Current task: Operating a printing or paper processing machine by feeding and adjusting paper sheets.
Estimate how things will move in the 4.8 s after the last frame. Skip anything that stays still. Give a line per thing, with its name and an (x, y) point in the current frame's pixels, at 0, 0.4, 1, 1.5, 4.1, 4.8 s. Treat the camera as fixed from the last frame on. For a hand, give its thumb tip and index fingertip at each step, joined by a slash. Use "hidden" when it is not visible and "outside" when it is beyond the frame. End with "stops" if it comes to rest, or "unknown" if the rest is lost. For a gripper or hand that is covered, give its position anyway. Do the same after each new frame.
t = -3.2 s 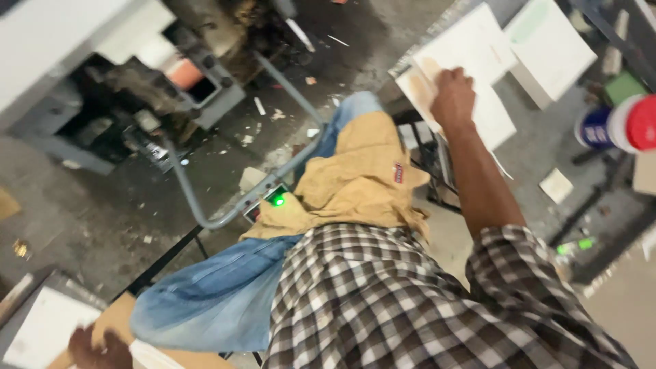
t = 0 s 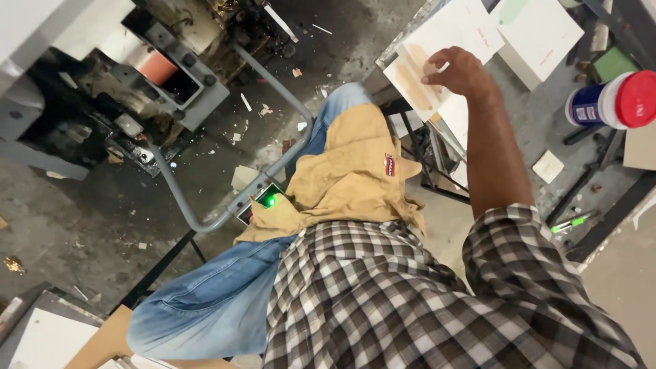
white sheet with tan label: hidden hidden hidden (136, 97) hidden outside
white sheet with tan label: (456, 39) (455, 45) (442, 43) (415, 18) hidden (120, 65)
white sheet with tan label: hidden hidden hidden (426, 56) (451, 31) (459, 28)
right hand: (424, 82)/(434, 62) (430, 87)/(436, 72) (438, 71)/(435, 62) (430, 47)/(426, 39) (433, 80)/(430, 61) (459, 64)/(453, 64)

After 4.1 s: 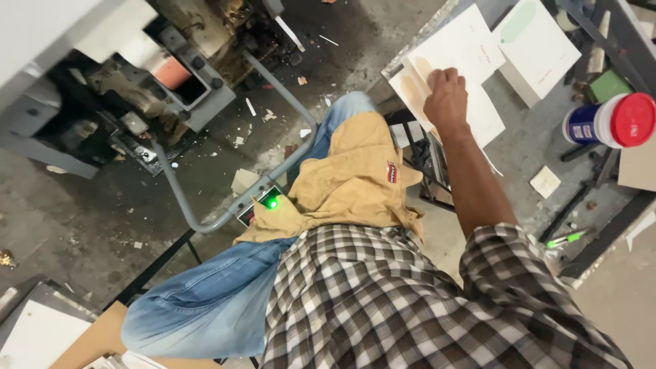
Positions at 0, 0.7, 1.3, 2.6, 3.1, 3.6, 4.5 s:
white sheet with tan label: hidden (135, 66) (128, 139) hidden hidden hidden outside
white sheet with tan label: (458, 49) (467, 47) (249, 43) hidden hidden hidden (145, 71)
white sheet with tan label: hidden (440, 64) (440, 64) (440, 64) (467, 47) (455, 48) (453, 54)
right hand: (438, 95)/(436, 77) (464, 82)/(458, 81) (303, 92)/(281, 77) (336, 45)/(345, 32) (429, 86)/(440, 70) (438, 94)/(434, 80) (462, 74)/(457, 69)

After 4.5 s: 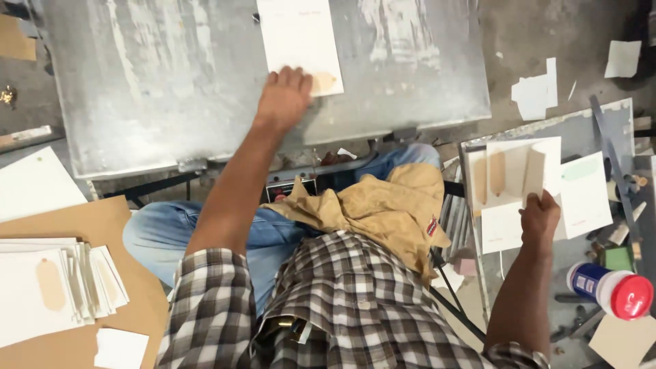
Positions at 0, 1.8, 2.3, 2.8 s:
white sheet with tan label: (509, 171) (509, 171) (539, 161) (537, 168)
right hand: (532, 191)/(528, 185) (452, 106)/(464, 102) (498, 173)/(511, 166) (508, 189)/(509, 178)

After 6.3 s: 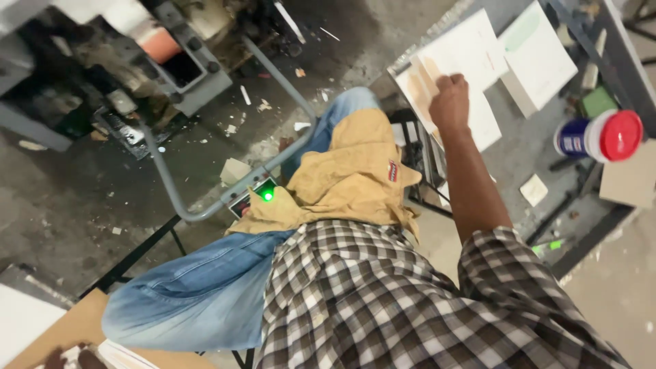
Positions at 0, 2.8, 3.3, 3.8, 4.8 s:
white sheet with tan label: (464, 53) hidden hidden hidden (166, 72)
white sheet with tan label: hidden (464, 37) (483, 45) (468, 44) outside
right hand: (445, 93)/(441, 83) (408, 70)/(427, 56) (447, 84)/(445, 70) (454, 75)/(451, 65) (350, 25)/(348, 19)

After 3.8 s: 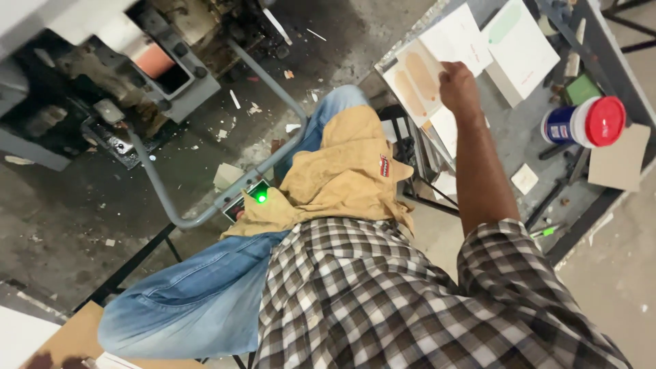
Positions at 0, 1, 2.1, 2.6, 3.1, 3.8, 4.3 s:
white sheet with tan label: hidden (158, 87) hidden hidden (28, 356) (46, 360) hidden
white sheet with tan label: (453, 43) outside (89, 11) stops
stack of white sheets with tan labels: (443, 56) (443, 56) (443, 56) (440, 39) (408, 41) (419, 32) (419, 32)
white sheet with tan label: hidden (427, 48) (427, 48) (443, 33) (411, 34) (425, 19) (431, 12)
right hand: (444, 73)/(440, 63) (336, 31)/(333, 25) (261, 19)/outside (498, 16)/(496, 20) (462, 13)/(468, 17) (394, 75)/(402, 44) (405, 72)/(411, 43)

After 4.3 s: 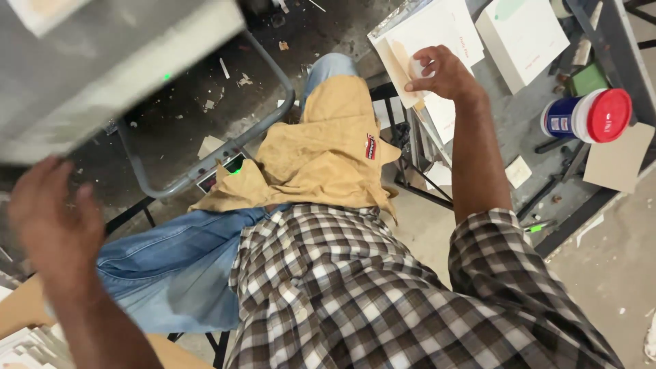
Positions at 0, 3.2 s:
left hand: (83, 195)/(69, 181) (28, 325)/(7, 327)
right hand: (407, 91)/(416, 61) (396, 102)/(401, 82)

